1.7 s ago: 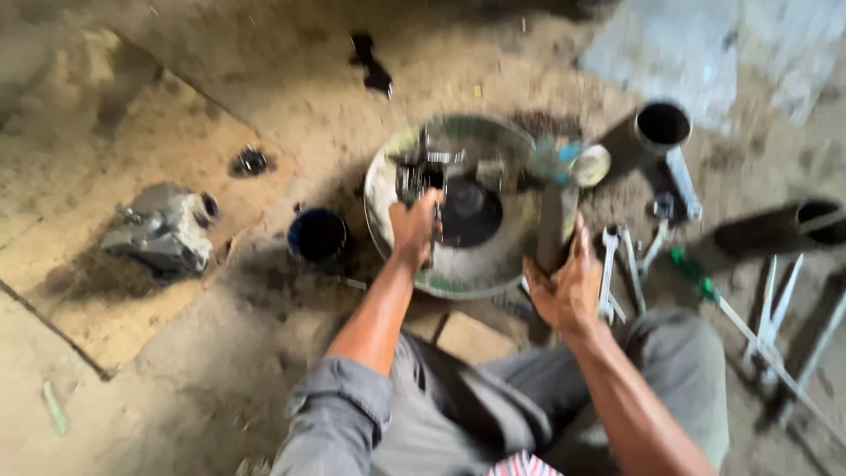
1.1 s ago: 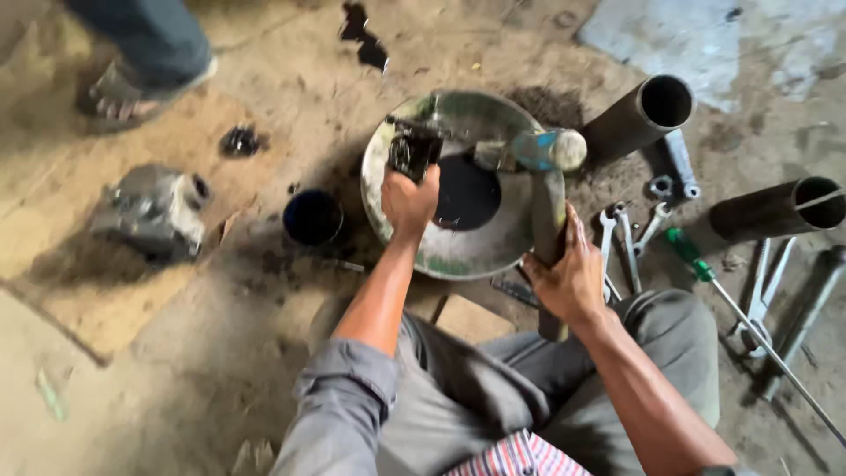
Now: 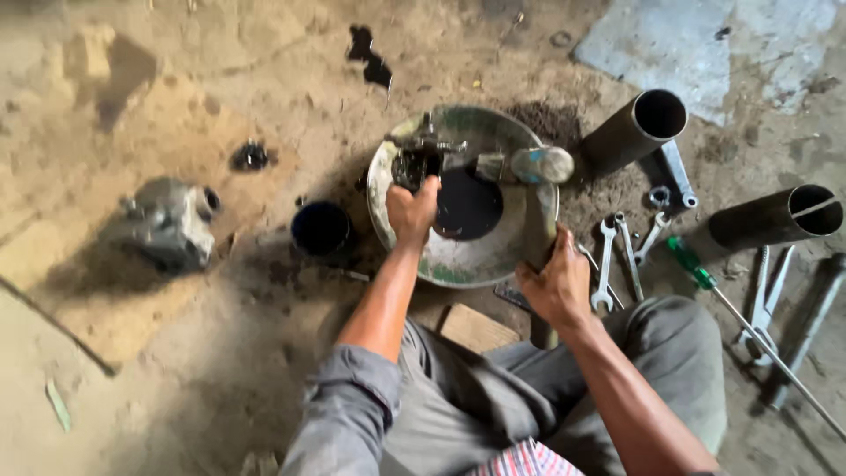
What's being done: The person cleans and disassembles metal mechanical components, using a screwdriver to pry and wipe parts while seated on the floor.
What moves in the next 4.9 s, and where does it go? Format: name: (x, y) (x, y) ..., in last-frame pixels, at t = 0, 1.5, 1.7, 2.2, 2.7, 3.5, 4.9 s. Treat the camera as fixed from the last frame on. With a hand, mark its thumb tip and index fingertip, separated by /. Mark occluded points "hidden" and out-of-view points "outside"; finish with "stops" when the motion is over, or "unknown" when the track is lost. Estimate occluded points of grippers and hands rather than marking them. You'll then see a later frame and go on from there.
oily metal gear assembly with cover plate: (420, 159) (470, 188) (476, 192) (486, 199) (501, 206) (485, 192) (445, 168)
hammer with blue head: (541, 218) (569, 267) stops
left hand: (435, 183)/(424, 199) (466, 216)/(443, 173) (472, 229)/(448, 183) (478, 236)/(454, 188) (478, 244)/(457, 184) (469, 226)/(444, 182) (454, 200)/(448, 192)
right hand: (524, 267)/(560, 228) (485, 216)/(479, 154) (497, 242)/(497, 150) (513, 219)/(519, 132) (517, 256)/(528, 161) (484, 214)/(526, 174) (549, 226)/(565, 222)

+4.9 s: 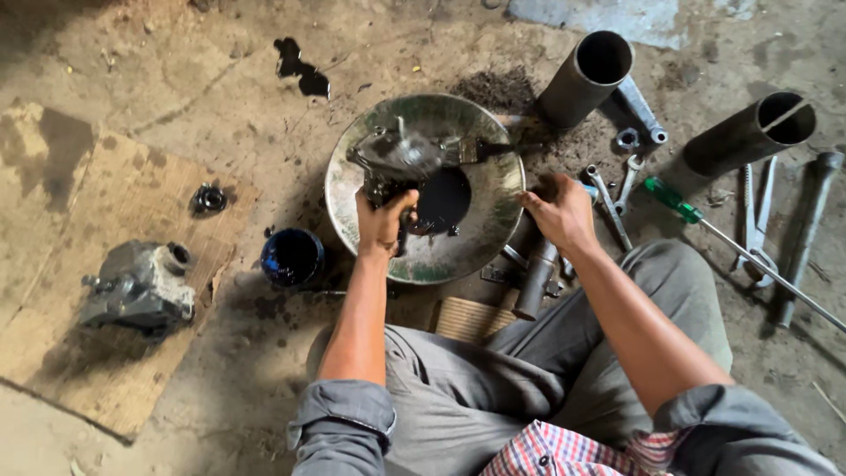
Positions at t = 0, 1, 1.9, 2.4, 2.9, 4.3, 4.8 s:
oily metal gear assembly with cover plate: (397, 161) (357, 158) (337, 155) (345, 160) (343, 154) stops
round metal basin: (424, 188) (380, 165) (321, 133) (338, 128) (347, 120) (407, 27) (407, 27)
wide steel pipe without slit: (586, 78) (586, 78) (586, 78) (586, 78) (586, 78) (565, 90) (470, 141)
left hand: (413, 193)/(406, 185) (380, 182)/(374, 179) (365, 180)/(355, 173) (370, 181)/(361, 177) (368, 185)/(354, 177) (373, 183)/(361, 176) (371, 182)/(362, 174)
right hand: (520, 197)/(537, 188) (456, 217)/(459, 217) (454, 198)/(448, 198) (406, 175)/(406, 184) (416, 173)/(417, 176) (561, 97)/(581, 94) (496, 168)/(497, 160)

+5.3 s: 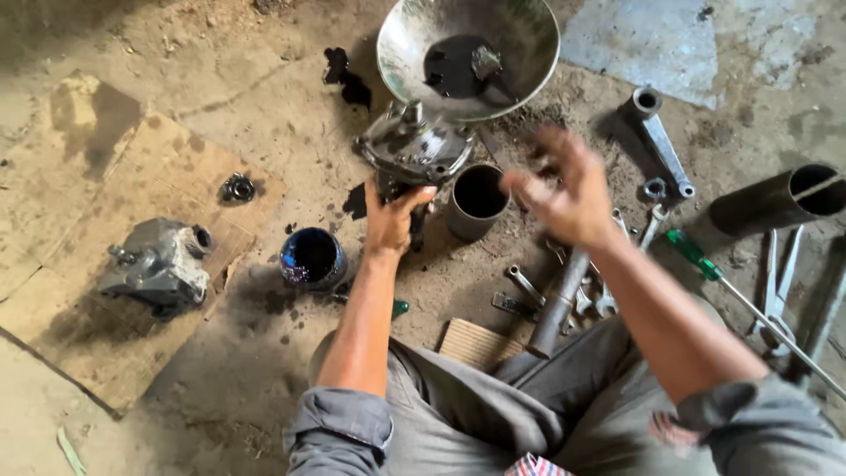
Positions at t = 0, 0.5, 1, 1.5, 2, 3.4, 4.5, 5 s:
oily metal gear assembly with cover plate: (414, 152) (488, 113) (472, 169) (472, 183) (492, 186) stops
hammer with blue head: (568, 284) (568, 284) (568, 284) (568, 284) (567, 269) (606, 267) stops
black rag: hidden hidden hidden hidden hidden hidden outside (761, 474)
left hand: (433, 186)/(418, 164) (485, 156)/(471, 122) (429, 192)/(414, 167) (449, 219)/(435, 176) (429, 200)/(411, 166) (368, 165)/(402, 166) (403, 176)/(372, 164) (548, 107)/(528, 80)
right hand: (513, 179)/(536, 128) (482, 176)/(522, 45) (463, 211)/(495, 128) (454, 219)/(495, 138) (564, 222)/(577, 202) (563, 196)/(543, 212) outside unknown

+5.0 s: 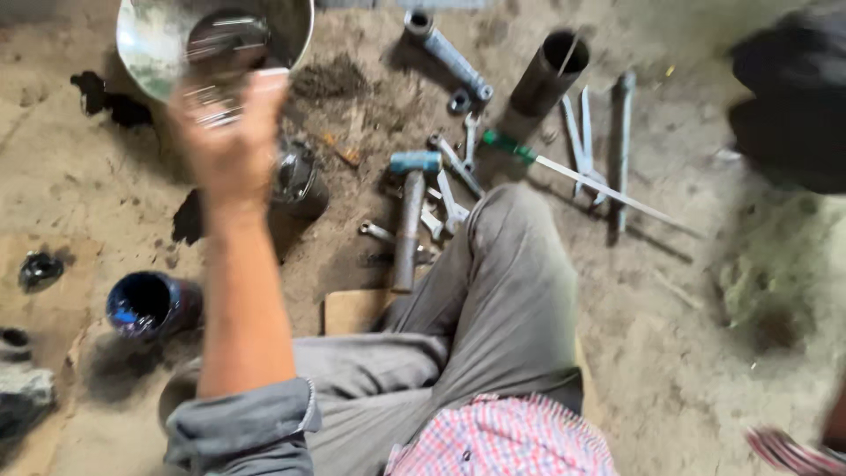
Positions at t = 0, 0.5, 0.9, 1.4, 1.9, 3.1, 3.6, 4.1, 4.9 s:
black rag: (647, 340) (543, 235) (397, 87) (442, 64) (432, 7) (450, 68) (460, 18) (538, 43) (417, 53)
left hand: (269, 84)/(238, 64) outside (338, 36)/(381, 3) (401, 33)/(430, 20) (330, 39)/outside (454, 86)/(450, 38) (386, 76)/(406, 62) (427, 82)/(453, 44) (446, 39)/(426, 7)

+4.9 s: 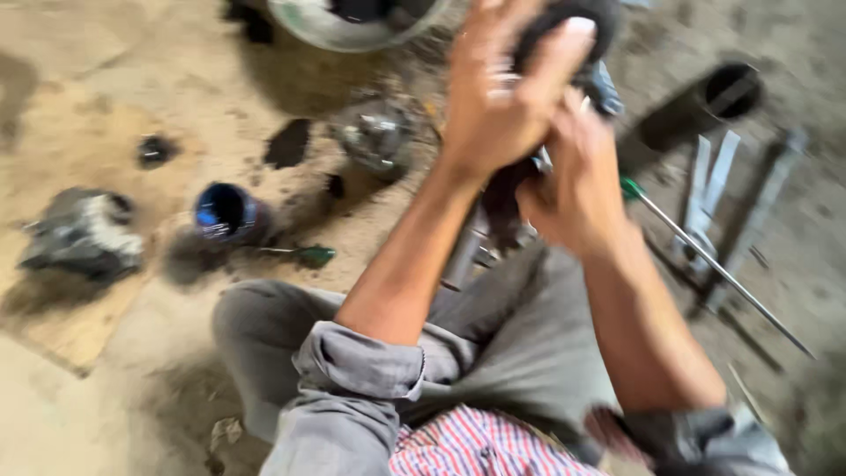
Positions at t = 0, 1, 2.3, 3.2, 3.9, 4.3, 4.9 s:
black rag: (555, 59) (122, 438) (80, 310) (209, 393) stops
short screwdriver with dark green handle: (301, 254) (354, 236) (160, 323) (430, 42) (332, 37) (265, 74) (271, 73)
left hand: (595, 49)/(586, 5) (73, 435)/(85, 426) (65, 310)/(63, 299) (198, 303)/(178, 309) (417, 174)/(345, 118) (421, 181)/(346, 118) (419, 170)/(343, 116)
right hand: (532, 170)/(530, 96) (372, 250)/(377, 241) (170, 334)/(175, 330) (438, 26)/(441, 24) (320, 31)/(343, 6) (242, 13)/(287, 49) (252, 39)/(276, 54)

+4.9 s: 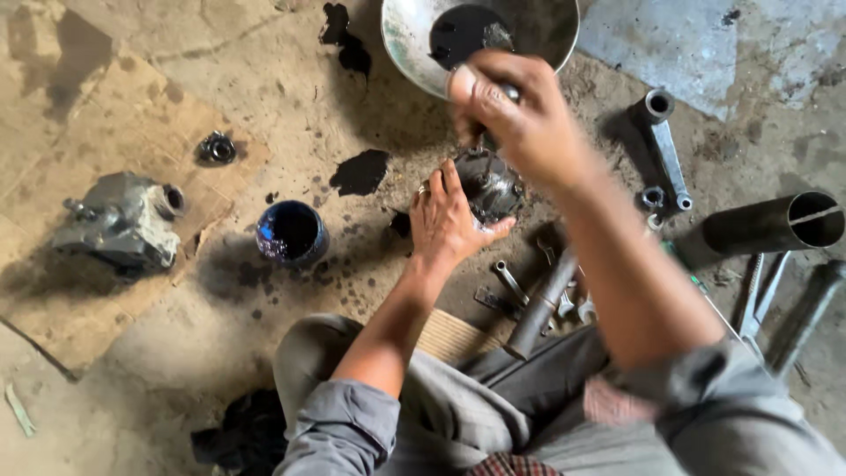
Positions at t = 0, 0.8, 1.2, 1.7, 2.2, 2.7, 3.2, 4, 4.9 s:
short screwdriver with dark green handle: (489, 122) (490, 131) (484, 101) (531, 107) (529, 141) (513, 152) (511, 144) hidden hidden
right hand: (481, 83)/(479, 98) (501, 51)/(496, 75) (478, 74)/(463, 78) (528, 111)/(530, 64) (551, 145)/(551, 107) (549, 133)/(573, 113) (561, 119)/(591, 109) (560, 144)/(579, 131) (574, 162)/(560, 144)

